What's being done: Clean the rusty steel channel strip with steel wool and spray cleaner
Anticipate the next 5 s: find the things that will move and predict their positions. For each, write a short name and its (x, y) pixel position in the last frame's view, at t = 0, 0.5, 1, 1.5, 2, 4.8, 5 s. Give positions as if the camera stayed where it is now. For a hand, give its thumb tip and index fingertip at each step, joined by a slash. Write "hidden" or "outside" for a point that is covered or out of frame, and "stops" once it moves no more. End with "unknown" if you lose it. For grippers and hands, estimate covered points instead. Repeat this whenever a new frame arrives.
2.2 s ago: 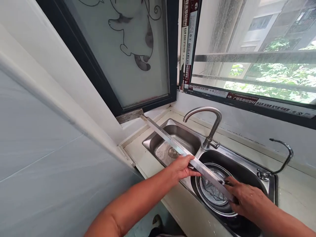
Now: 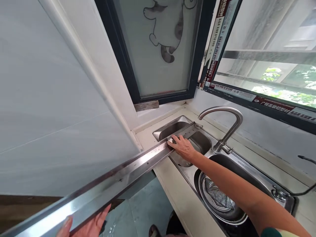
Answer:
long steel channel strip: (129, 172) (149, 170) (155, 167) (158, 163) (161, 164) hidden (167, 162)
steel wool scrubber: hidden hidden (187, 138) (185, 141) (181, 143) (196, 136) (183, 145)
left hand: (79, 206)/(93, 195) (121, 206)/(119, 201) (126, 197)/(128, 197) (148, 182)/(145, 165) (147, 179)/(147, 163) unknown
right hand: (177, 147)/(167, 142) (180, 152)/(171, 147) (185, 142)/(186, 134) (185, 142)/(187, 139) (179, 146)/(179, 143) (195, 136)/(197, 139) (184, 143)/(185, 145)

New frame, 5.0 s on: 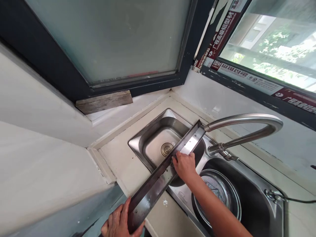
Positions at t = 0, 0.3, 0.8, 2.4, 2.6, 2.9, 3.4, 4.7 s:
long steel channel strip: (156, 186) (155, 183) (152, 186) (176, 171) (174, 170) (171, 167) (173, 170) (189, 145)
steel wool scrubber: (175, 157) (185, 153) (178, 158) hidden hidden (201, 126) (201, 124) hidden
left hand: (136, 216)/(129, 199) (135, 217)/(127, 198) (179, 167)/(173, 157) unknown
right hand: (176, 155)/(178, 157) (185, 154)/(186, 150) (188, 165)/(186, 161) (193, 150)/(199, 142) (192, 150)/(198, 142) (191, 150)/(197, 142) stops

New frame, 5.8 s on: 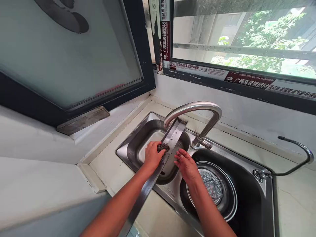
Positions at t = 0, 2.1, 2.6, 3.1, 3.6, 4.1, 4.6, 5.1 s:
long steel channel strip: (147, 188) hidden hidden hidden (130, 207) (119, 220) stops
steel wool scrubber: (162, 147) (162, 162) (158, 173) (156, 174) (151, 180) (139, 194) (144, 189) (142, 192)
right hand: (180, 155)/(180, 151) (164, 171)/(168, 157) (160, 178)/(165, 163) (158, 183)/(164, 166) (150, 187)/(159, 172) (142, 203)/(147, 187) (143, 202)/(143, 192) (144, 196)/(146, 199)

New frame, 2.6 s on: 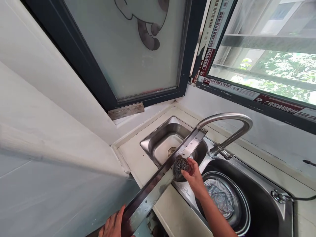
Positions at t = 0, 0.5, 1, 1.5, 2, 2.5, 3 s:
steel wool scrubber: (181, 167) (180, 167) (174, 171) (164, 178) (170, 175) (168, 177) (169, 172)
right hand: (182, 170)/(187, 160) (182, 174)/(187, 161) (173, 177)/(181, 166) (166, 187)/(172, 175) (170, 184)/(167, 179) (169, 181)/(169, 185) (194, 198)/(193, 194)

